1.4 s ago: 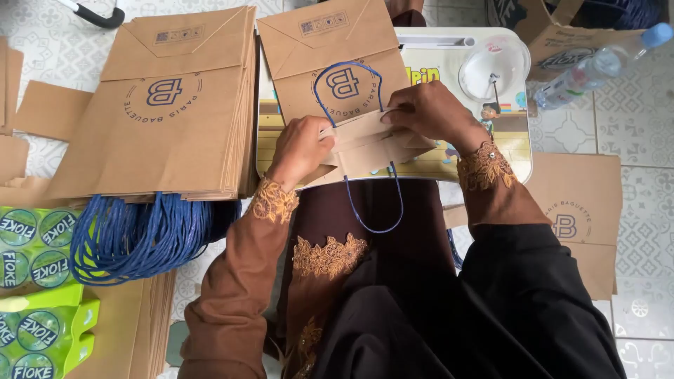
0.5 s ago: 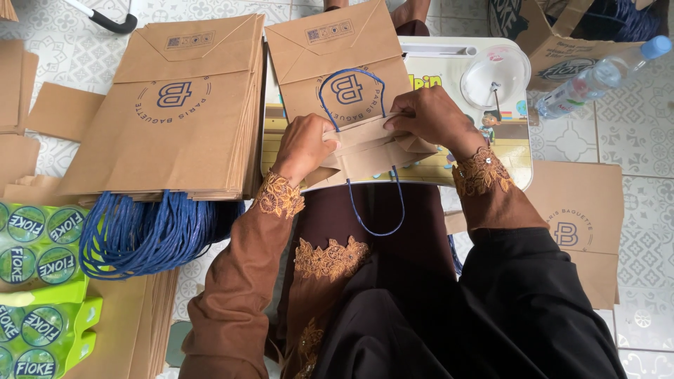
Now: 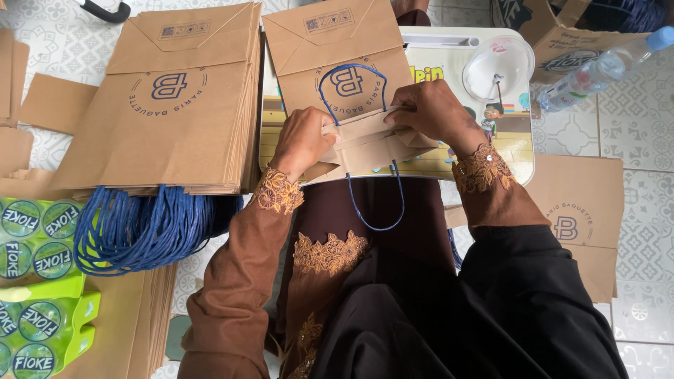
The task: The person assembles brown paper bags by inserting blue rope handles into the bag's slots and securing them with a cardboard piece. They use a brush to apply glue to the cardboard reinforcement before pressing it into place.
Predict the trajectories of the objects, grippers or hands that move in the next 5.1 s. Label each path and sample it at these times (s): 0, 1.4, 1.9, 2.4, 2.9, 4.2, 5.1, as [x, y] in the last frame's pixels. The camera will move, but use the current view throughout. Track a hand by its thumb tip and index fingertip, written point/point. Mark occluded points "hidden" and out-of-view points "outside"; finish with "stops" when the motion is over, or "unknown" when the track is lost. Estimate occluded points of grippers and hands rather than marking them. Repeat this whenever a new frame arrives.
left hand: [332, 135]/[332, 141] [321, 147]/[319, 150] [316, 144]/[316, 145] [330, 138]/[330, 147] [327, 136]/[323, 150] [355, 157]/[356, 122] [378, 153]/[364, 116]
right hand: [395, 120]/[395, 114] [393, 116]/[393, 113] [391, 118]/[393, 113] [395, 117]/[392, 115] [394, 122]/[389, 119] [354, 164]/[355, 130] [366, 157]/[366, 125]

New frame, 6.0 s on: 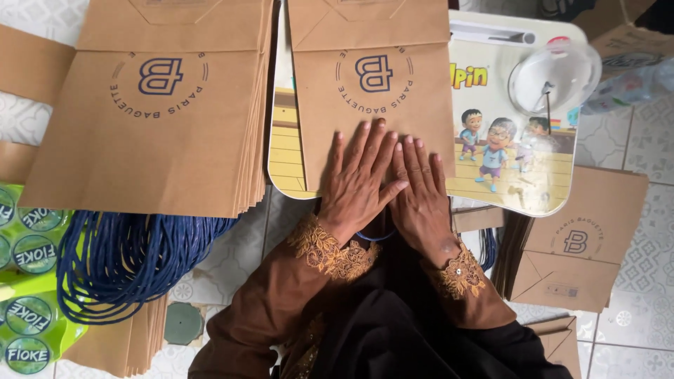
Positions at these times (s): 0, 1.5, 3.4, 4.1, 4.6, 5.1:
brown paper bag with blue handles: [373, 84] [416, 86] [157, 89] stops
flat brown paper bag: [579, 237] [579, 237] [579, 237] [583, 233] outside [605, 271]
left hand: [407, 182]/[393, 131] [304, 252]/[309, 230] [543, 273]/[557, 244] [538, 252]/[563, 216] [586, 271]/[616, 240] [529, 218]/[531, 188]
right hand: [386, 185]/[395, 147] [491, 239]/[533, 184] [551, 252]/[580, 233] [571, 303]/[596, 316] [650, 336]/outside unknown

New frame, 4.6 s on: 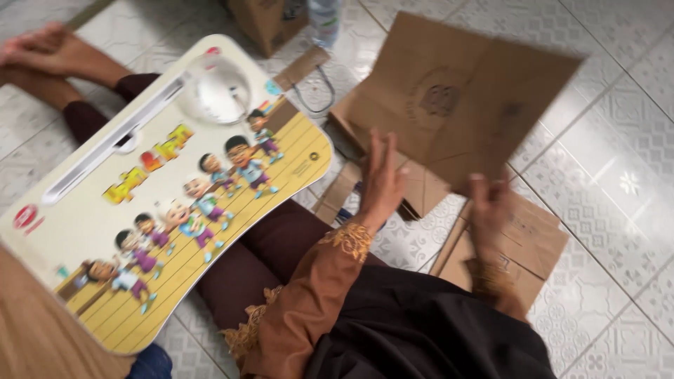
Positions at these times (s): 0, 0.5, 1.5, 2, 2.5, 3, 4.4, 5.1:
flat brown paper bag: [455, 103] [319, 219] [116, 226] stops
thin glue brush: [238, 103] [238, 103] [238, 103] [238, 103] [238, 103] [238, 103] [243, 108] [248, 85]
blue rope handle with cardboard strip: hidden hidden hidden hidden [347, 194] [357, 176] [240, 189] [241, 181]
blue rope handle with cardboard strip: hidden hidden hidden hidden hidden [363, 177] [249, 188] [252, 180]
left hand: [404, 170]/[390, 136] [213, 248]/[194, 228] [131, 264]/[81, 255] [222, 281]/[197, 257] [336, 218]/[323, 199] [319, 203]/[316, 192] [244, 234]/[209, 220] [241, 233]/[206, 221]

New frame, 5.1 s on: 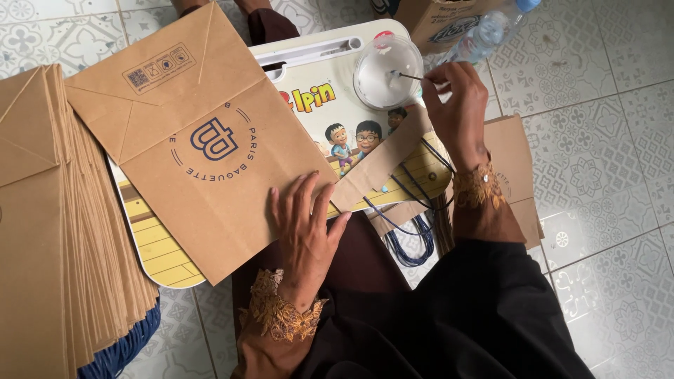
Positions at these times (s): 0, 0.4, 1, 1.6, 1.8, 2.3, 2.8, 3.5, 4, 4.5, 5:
thin glue brush: [411, 77] [408, 70] [403, 100] [404, 96] [398, 102] [399, 100] [398, 178] [412, 175] [422, 165] [417, 151] [414, 148]
right hand: [428, 81]/[428, 82] [422, 81]/[422, 84] [420, 107]/[422, 105] [421, 103]/[423, 103] [416, 104]/[419, 104] [420, 96]/[424, 100] [419, 184]/[422, 185] [425, 185]/[427, 189] [433, 179]/[435, 184] [428, 166]/[429, 170] [427, 160]/[426, 163]

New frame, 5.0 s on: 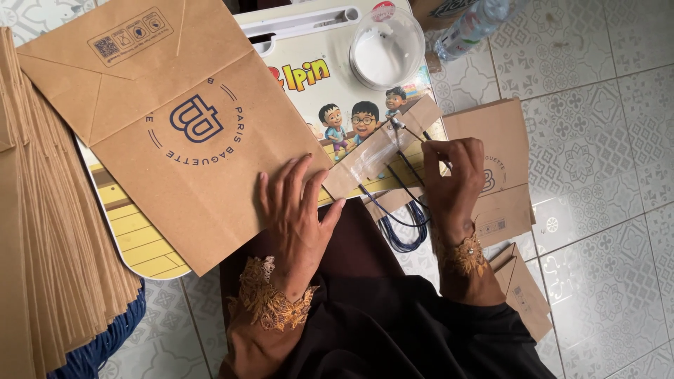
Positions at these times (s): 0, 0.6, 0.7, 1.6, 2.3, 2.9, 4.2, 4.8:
thin glue brush: [413, 134] [405, 158] [371, 187] [386, 164] [362, 184] [372, 190] [378, 157] [416, 138]
right hand: [426, 147]/[426, 150] [414, 172]/[413, 174] [392, 194]/[393, 196] [396, 179]/[394, 181] [375, 196]/[374, 196] [387, 198]/[388, 197] [392, 169]/[394, 171] [428, 151]/[427, 154]

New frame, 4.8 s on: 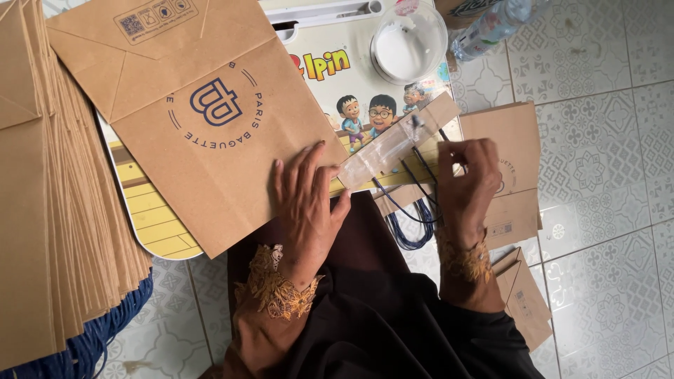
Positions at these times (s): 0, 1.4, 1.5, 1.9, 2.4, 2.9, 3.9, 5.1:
flat brown paper bag: [210, 109] [210, 109] [210, 109] [215, 114] [216, 114] [217, 111] [222, 116] [225, 118]
thin glue brush: [432, 135] [452, 76] [435, 51] [418, 71] stops
blue rope handle with cardboard strip: [398, 142] [398, 142] [398, 142] [398, 140] [473, 123] [392, 272] [280, 208] [281, 209]
left hand: [347, 190]/[338, 171] [351, 195]/[339, 170] [350, 195]/[338, 176] [306, 226]/[316, 229] [266, 243]/[234, 216] [248, 224]/[229, 218] [237, 221]/[234, 224] [248, 222]/[241, 223]
right hand: [444, 148]/[443, 150] [469, 81]/[470, 94] [458, 61]/[462, 70] [394, 196]/[403, 179] [482, 174]/[481, 172] [398, 241]/[397, 237] [318, 209]/[324, 206] [314, 209]/[321, 204]

